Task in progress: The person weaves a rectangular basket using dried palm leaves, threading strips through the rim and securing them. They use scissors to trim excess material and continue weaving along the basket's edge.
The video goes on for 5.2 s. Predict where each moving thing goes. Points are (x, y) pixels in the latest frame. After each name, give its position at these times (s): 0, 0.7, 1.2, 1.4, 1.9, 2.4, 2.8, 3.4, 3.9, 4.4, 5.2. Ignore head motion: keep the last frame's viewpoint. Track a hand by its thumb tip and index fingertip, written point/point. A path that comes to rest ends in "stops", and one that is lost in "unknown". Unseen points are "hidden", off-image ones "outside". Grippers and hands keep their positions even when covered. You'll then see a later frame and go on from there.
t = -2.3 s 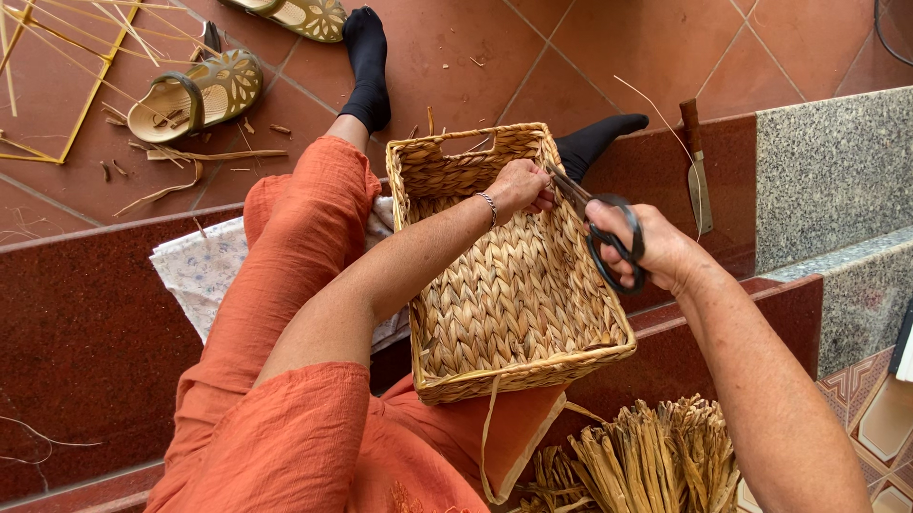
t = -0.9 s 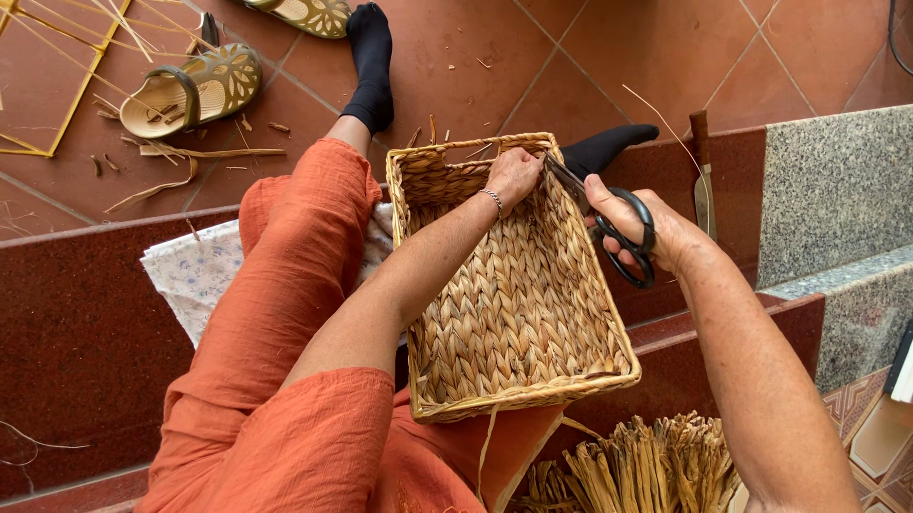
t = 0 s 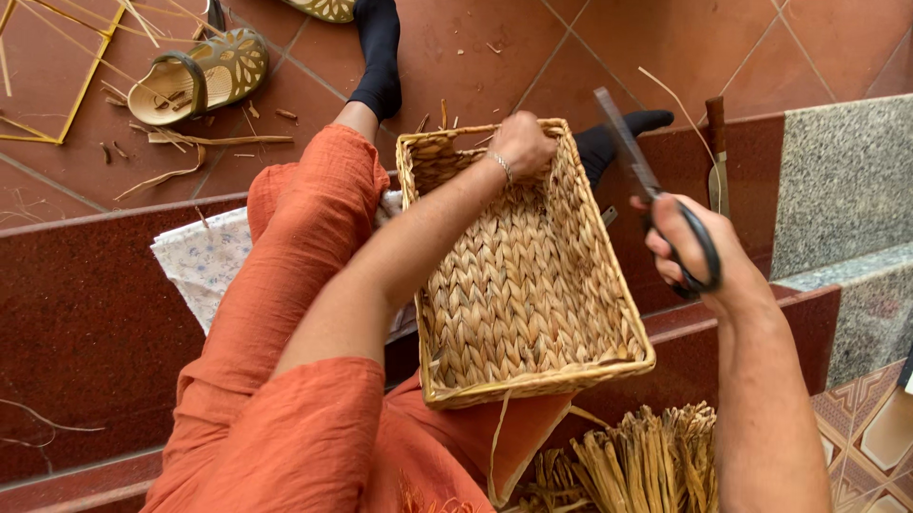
rectangular woven basket: (516, 268) (512, 256) (508, 257) (516, 271) (498, 288) (499, 296) (499, 297) (507, 307) (522, 324) (526, 339) (504, 319)
black-handled scissors: (659, 202) (612, 417) (622, 410) outside stops
long dried leaf strip: (494, 453) (494, 453) (494, 453) (494, 453) (494, 453) (494, 453) (494, 453) (513, 458) (592, 424) (444, 403) (313, 211)
left hand: (547, 142)/(540, 150) (423, 185)/(389, 152) (422, 235)/(414, 209) (422, 250)/(416, 206) (395, 288)/(360, 318) (579, 223)/(590, 209) (582, 227)/(569, 216) (553, 313)/(549, 301) (537, 403)/(552, 365) (495, 380)/(515, 364) (175, 86)/(192, 105)
right hand: (658, 204)/(641, 220) (590, 412)/(614, 414) (588, 383)/(609, 362) (618, 364)/(631, 332) (642, 309)/(645, 276) (638, 312)/(641, 284) (631, 314)/(639, 288) (599, 372)/(584, 370) (610, 425)/(610, 427) (583, 468)/(574, 452) (546, 376)/(556, 363)

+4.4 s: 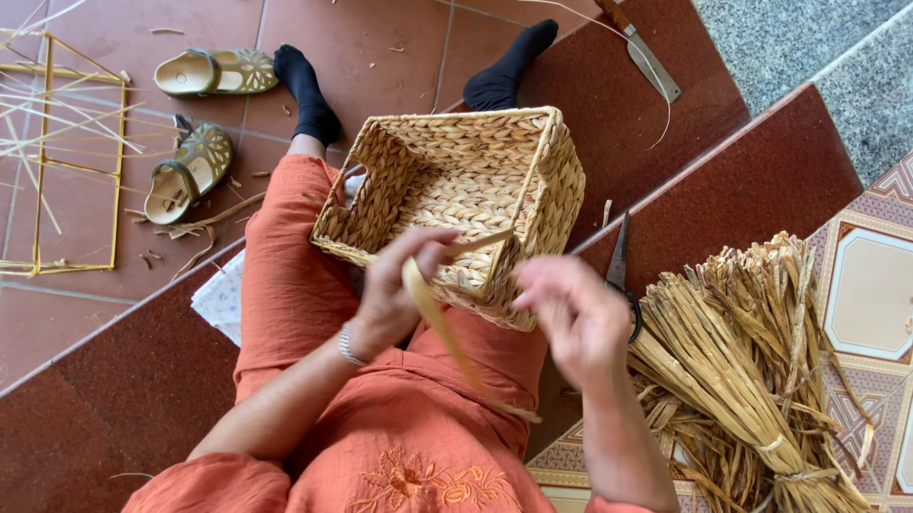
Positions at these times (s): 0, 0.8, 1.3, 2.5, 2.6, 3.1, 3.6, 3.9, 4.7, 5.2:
long dried leaf strip: (425, 302) (261, 199) (262, 192) (385, 122) (382, 108) (436, 64) (430, 71) (417, 76) (407, 209) (597, 353)
left hand: (444, 252)/(457, 234) (138, 149)/(157, 160) (146, 155)/(53, 132) (469, 254)/(454, 236) (472, 249)/(464, 234) (489, 260)/(484, 258) (483, 263)/(483, 251) (485, 258)/(485, 248) (471, 233)/(472, 231) (481, 263)/(485, 249)
right hand: (536, 279)/(524, 272) (510, 250)/(518, 238) (504, 260)/(515, 248) (499, 270)/(515, 261) (497, 271)/(516, 263) (499, 273)/(514, 261) (498, 276)/(504, 262) (496, 276)/(501, 265) (577, 313)/(571, 317) (736, 458)/(727, 459)

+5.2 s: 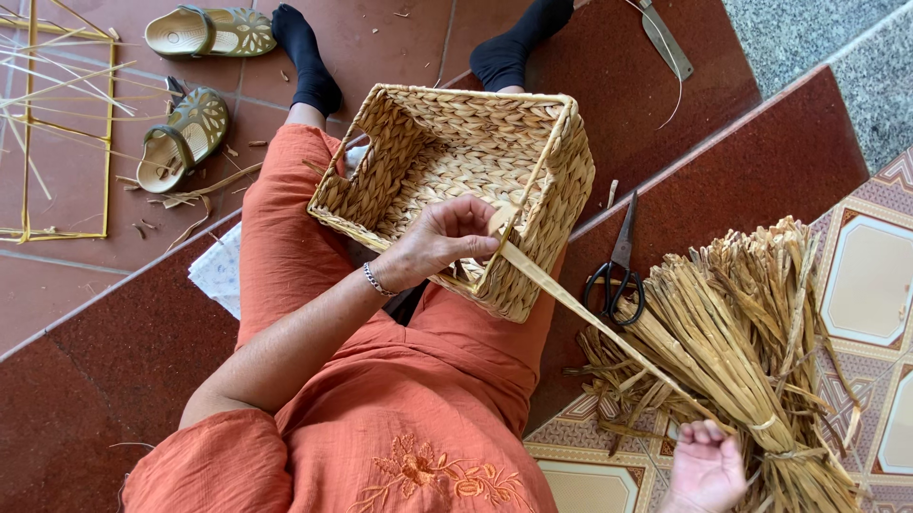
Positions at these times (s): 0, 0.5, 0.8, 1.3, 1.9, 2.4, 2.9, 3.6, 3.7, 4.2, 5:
long dried leaf strip: (606, 332) (545, 344) (518, 289) (523, 313) (466, 323) (336, 177) (334, 181) (347, 187) (362, 176) (347, 173) (320, 204)
left hand: (490, 240)/(494, 226) (496, 249)/(493, 226) (494, 258)/(494, 225) (488, 268)/(492, 233) (479, 237)/(477, 228) (292, 150)/(301, 156) (235, 127)/(188, 85) (383, 164)/(417, 207) (442, 193)/(453, 224) (483, 246)/(484, 236) (479, 249)/(491, 236)
right hand: (730, 436)/(721, 437) (678, 382)/(677, 377) (526, 297)/(533, 282) (519, 308)/(523, 328) (542, 245)/(525, 236) (500, 243)/(514, 232) (499, 260)/(516, 241) (501, 256)/(515, 246) stops

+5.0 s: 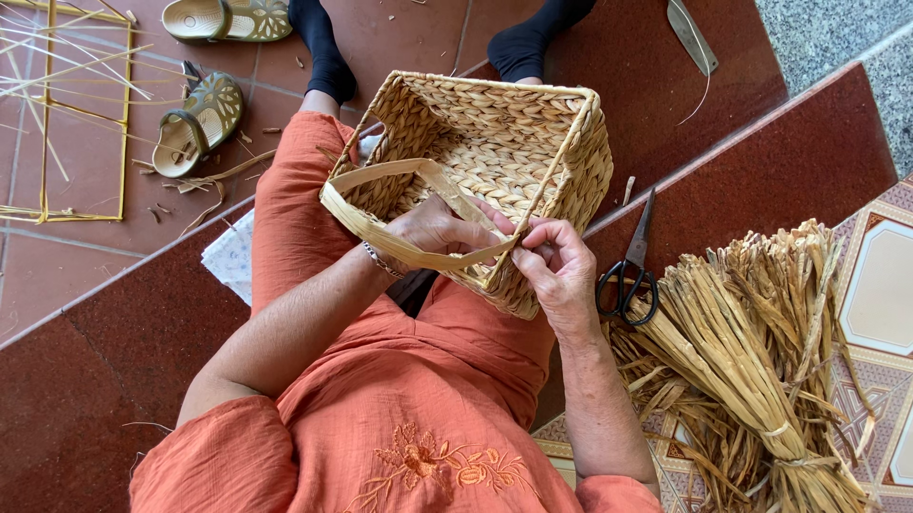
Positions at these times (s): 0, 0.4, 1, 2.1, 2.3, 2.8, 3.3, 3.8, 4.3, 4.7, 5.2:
long dried leaf strip: (332, 194) (382, 197) (337, 195) (339, 213) (375, 178) (545, 286) (541, 345) (514, 289) (521, 336) (469, 348) (306, 177)
left hand: (492, 244)/(504, 231) (507, 247)/(503, 242) (492, 236)/(504, 232) (502, 252)/(506, 244) (498, 237)/(501, 239) (495, 258)/(498, 247) (504, 254)/(505, 236) (496, 269)/(502, 241) (505, 320)/(501, 252) (469, 256)/(474, 224) (276, 152)/(289, 148)
right hand: (518, 250)/(528, 243) (515, 257)/(522, 243) (521, 258)/(531, 263) (529, 257)/(530, 265) (550, 267)/(544, 273) (661, 394)/(662, 397) (623, 401)/(633, 386) (514, 312)/(522, 314) (519, 356)/(528, 365) (534, 254)/(538, 236) (508, 255)/(528, 242)

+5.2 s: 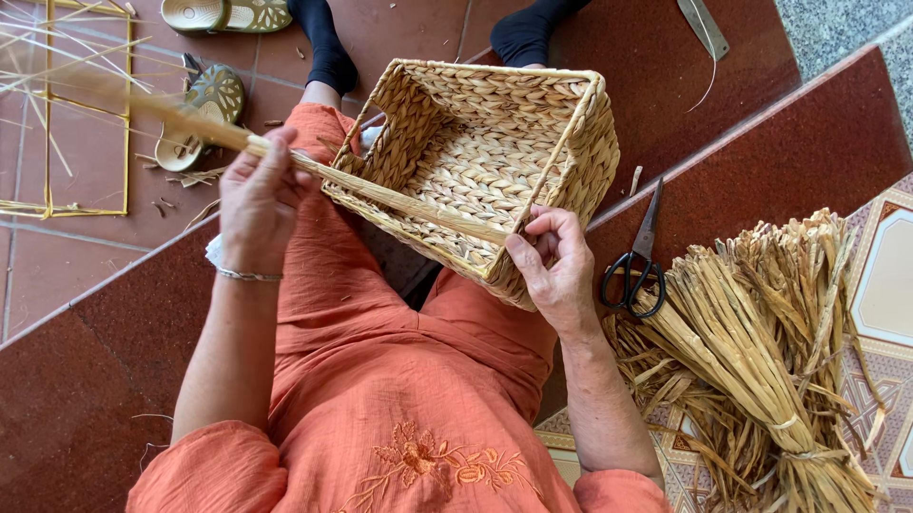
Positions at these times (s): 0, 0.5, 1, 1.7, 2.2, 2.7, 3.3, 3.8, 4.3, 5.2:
long dried leaf strip: (307, 165) (321, 181) (299, 170) (398, 261) (434, 232) (451, 183) (389, 223) (396, 245) (402, 219) (506, 243)
left hand: (277, 140)/(290, 136) (249, 125)/(225, 95) (244, 108)/(300, 134) (489, 257)/(476, 238) (491, 258)/(484, 254) (495, 252)/(498, 238) (494, 255)/(492, 236) (505, 260)/(504, 246) (503, 245)/(505, 240) (511, 265)/(516, 241)
right hand: (512, 244)/(532, 231) (484, 305)/(508, 258) (490, 289)/(510, 260) (497, 284)/(513, 253) (492, 291)/(515, 252) (490, 290)/(514, 258) (510, 266)/(521, 251) (516, 260)/(516, 258) (529, 260)/(526, 260) (601, 312)/(597, 326)

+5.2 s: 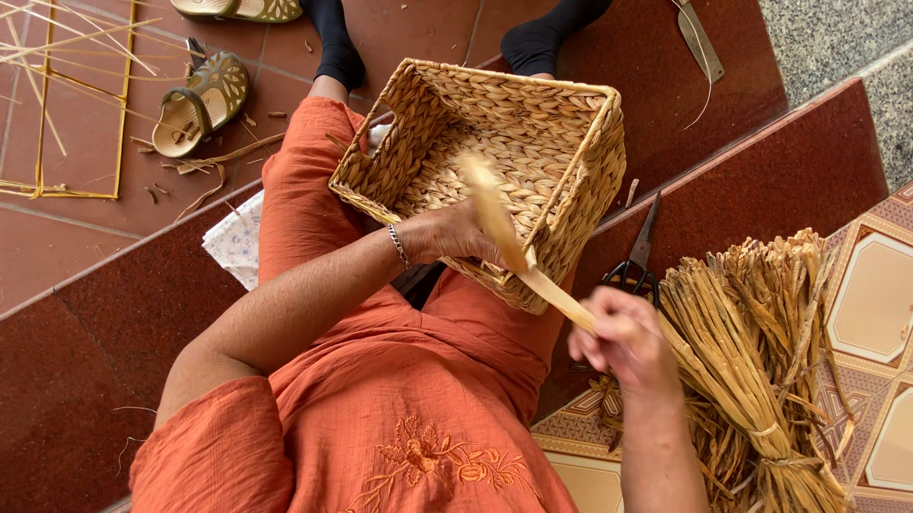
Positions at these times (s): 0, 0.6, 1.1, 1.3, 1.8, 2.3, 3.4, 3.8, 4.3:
long dried leaf strip: (511, 249) (587, 358) (543, 339) (546, 324) (532, 326) (467, 348) (308, 173) (400, 197) (475, 213)
left hand: (515, 271)/(519, 248) (501, 264)/(500, 253) (511, 272)/(501, 259) (509, 268)/(505, 254) (511, 273)/(504, 248) (486, 277)/(496, 256) (240, 129)/(215, 114) (400, 157)/(428, 206) (495, 264)/(497, 235)
right hand: (600, 319)/(596, 332) (669, 455)/(667, 460) (589, 347)/(588, 325) (536, 311)/(536, 311) (534, 333)/(534, 350) (525, 288)/(526, 268) (501, 294)/(516, 271) (502, 294)/(517, 269) (508, 290)/(523, 265)

